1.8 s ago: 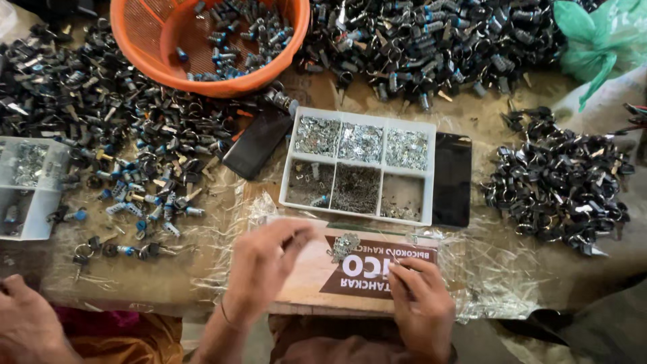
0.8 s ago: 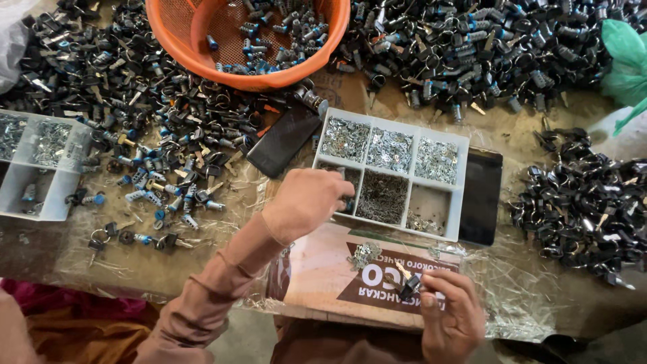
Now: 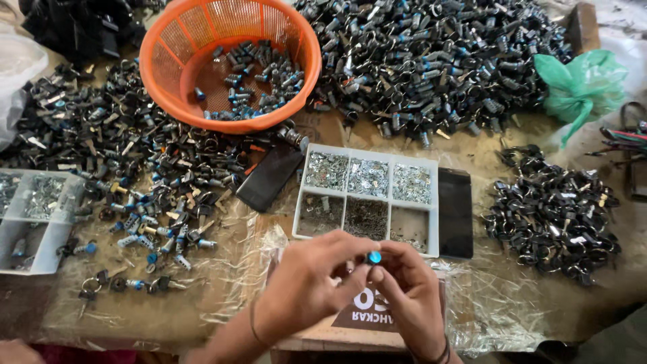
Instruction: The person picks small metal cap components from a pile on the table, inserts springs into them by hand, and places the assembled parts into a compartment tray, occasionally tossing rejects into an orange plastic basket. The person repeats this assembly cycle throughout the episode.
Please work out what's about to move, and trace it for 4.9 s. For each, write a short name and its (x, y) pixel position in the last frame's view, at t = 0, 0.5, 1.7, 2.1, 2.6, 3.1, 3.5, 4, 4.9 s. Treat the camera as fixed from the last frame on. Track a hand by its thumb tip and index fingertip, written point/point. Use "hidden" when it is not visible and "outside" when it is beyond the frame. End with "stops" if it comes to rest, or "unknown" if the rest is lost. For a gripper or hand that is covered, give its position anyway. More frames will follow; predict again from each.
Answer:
blue-capped metal lock cylinder: (373, 258) (369, 248) (344, 229) (346, 231) (349, 229) (347, 231) (346, 227) stops
left hand: (367, 271)/(372, 250) (370, 260)/(367, 229) (351, 239)/(342, 212) (352, 236)/(348, 214) (357, 239)/(352, 214) (352, 234)/(351, 214) (350, 237)/(346, 210) stops
right hand: (374, 271)/(375, 248) (385, 253)/(382, 238) (360, 227)/(360, 227) (360, 231)/(360, 229) (366, 227)/(364, 228) (360, 229)/(361, 222) (357, 221)/(358, 212) (362, 226)/(361, 225) (357, 212)/(361, 205)

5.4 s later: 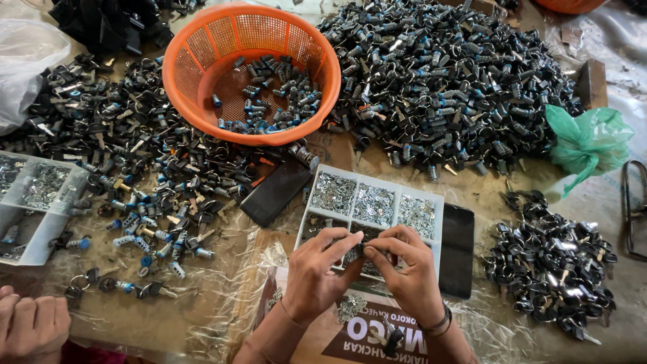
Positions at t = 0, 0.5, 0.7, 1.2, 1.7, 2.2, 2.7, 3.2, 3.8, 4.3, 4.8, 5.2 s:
blue-capped metal lock cylinder: (355, 252) (357, 253) (360, 254) (359, 258) (358, 257) (356, 252) (354, 253) (353, 256) (356, 263) stops
left hand: (362, 260)/(360, 234) (362, 262)/(365, 236) (367, 267)/(363, 237) (371, 267)/(363, 240) (368, 266)/(363, 239) (364, 264)/(359, 235) (363, 263)/(358, 236) (363, 262)/(359, 236) (365, 268)/(361, 244) stops
right hand: (367, 252)/(369, 246) (371, 249)/(372, 248) (376, 246)/(377, 250) (372, 244)/(372, 249) (375, 251)/(374, 248) (374, 242)/(376, 233) (378, 253)/(374, 244) (371, 255)/(369, 250) (371, 267)/(370, 261) (375, 268)/(374, 258) (374, 264)/(374, 262) (373, 267)/(373, 263)

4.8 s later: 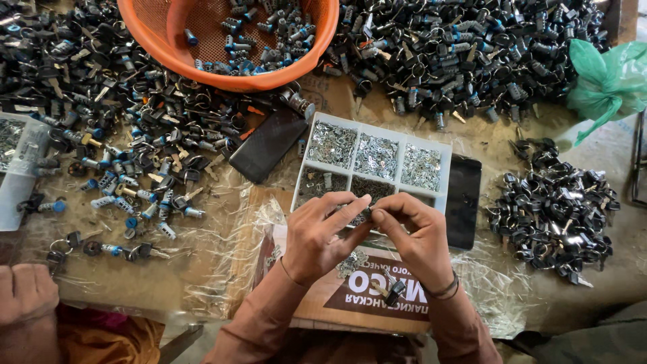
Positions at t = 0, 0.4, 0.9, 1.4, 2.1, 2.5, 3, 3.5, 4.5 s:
blue-capped metal lock cylinder: (362, 215) (360, 215) (366, 214) (357, 244) outside outside outside outside (380, 360)
left hand: (369, 222)/(366, 197) (368, 222)/(365, 196) (371, 224)/(365, 197) (365, 254)/(353, 227) outside/(378, 346) outside/(374, 348) outside/(379, 359) outside/(384, 360) outside/(379, 347)
right hand: (376, 214)/(376, 212) (375, 217)/(374, 213) (447, 234)/(454, 223) (412, 286)/(425, 260) outside/(395, 358) outside/(393, 351) outside/(394, 363) outside/(393, 351) (404, 353)/(410, 349)

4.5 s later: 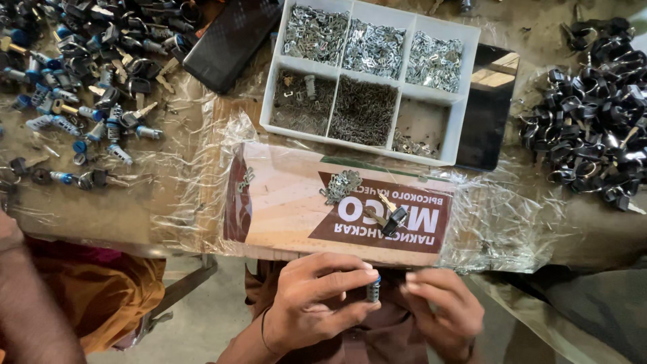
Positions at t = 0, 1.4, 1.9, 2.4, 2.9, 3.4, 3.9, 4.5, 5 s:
blue-capped metal lock cylinder: (373, 289) (371, 301) (320, 279) (325, 279) (342, 286) (345, 289) (320, 289) (256, 271) (304, 276)
left hand: (374, 306)/(371, 275) (368, 317)/(367, 287) (326, 297)/(310, 262) (330, 295)/(317, 264) (343, 302)/(337, 270) (343, 303)/(342, 274) (322, 306)/(310, 276) (265, 286)/(240, 258) (309, 294)/(294, 260)
right hand: (405, 283)/(413, 279) (376, 286)/(381, 266) (324, 253)/(345, 202) (340, 262)/(356, 229) (370, 281)/(379, 276) (357, 288)/(358, 284) (328, 270)/(330, 249) (268, 245)/(273, 202) (357, 266)/(366, 248)

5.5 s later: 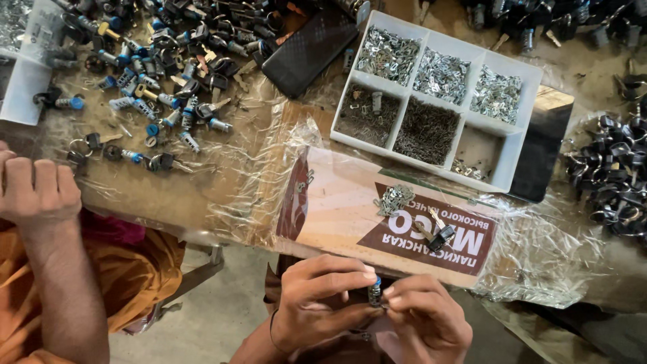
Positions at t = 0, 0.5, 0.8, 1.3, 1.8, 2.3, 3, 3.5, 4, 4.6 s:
blue-capped metal lock cylinder: (375, 292) (382, 298) (375, 294) (387, 295) (389, 296) (399, 297) (398, 299) (401, 303) (381, 293) (383, 291)
left hand: (372, 308)/(369, 277) (379, 313)/(381, 284) (375, 313)/(373, 278) (388, 315)/(385, 279) (390, 317)/(387, 281) (397, 317)/(399, 282) (396, 316)/(396, 282) (395, 316)/(401, 286) (382, 313)/(378, 280) (383, 312)/(381, 278)
right hand: (391, 306)/(398, 300) (392, 305)/(395, 289) (462, 265)/(477, 257) (428, 267)/(474, 218) (429, 271)/(472, 221) (444, 274)/(453, 273) (453, 288)/(463, 285) (403, 312)/(411, 307) (391, 265)/(406, 244) (401, 281)/(404, 273)

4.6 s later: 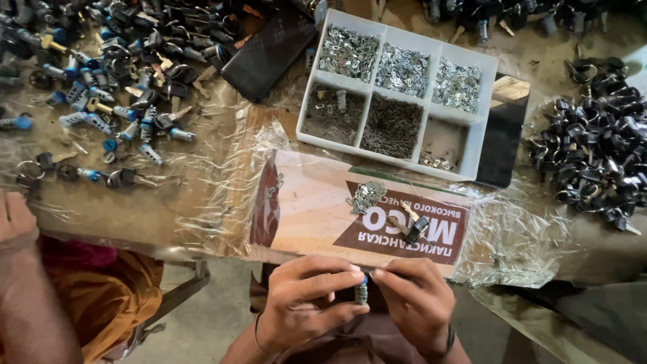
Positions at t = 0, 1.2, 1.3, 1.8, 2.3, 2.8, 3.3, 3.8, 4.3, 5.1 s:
blue-capped metal lock cylinder: (361, 290) (369, 295) (370, 296) (367, 279) (342, 261) (330, 262) (342, 264) (359, 267) (364, 279) hidden
black-headed keys on a ring: (414, 226) (414, 226) (414, 226) (414, 226) (410, 240) (396, 285) (390, 278) (385, 272) (392, 274) hidden
left hand: (363, 311)/(358, 277) (367, 311)/(364, 279) (370, 313)/(365, 280) (354, 287)/(364, 273) (337, 265)/(338, 253) (340, 265)/(349, 253) (351, 260)/(360, 250) (347, 272)/(349, 265) (366, 289)/(367, 271) (337, 256)/(332, 244)
right hand: (381, 278)/(382, 269) (383, 309)/(385, 290) (389, 303)/(389, 278) (407, 267)/(425, 256) (401, 249)/(414, 243) (376, 278)/(389, 269) (391, 286)/(384, 270) (377, 275)/(382, 265) (381, 282)/(380, 268) (427, 269)/(438, 263)

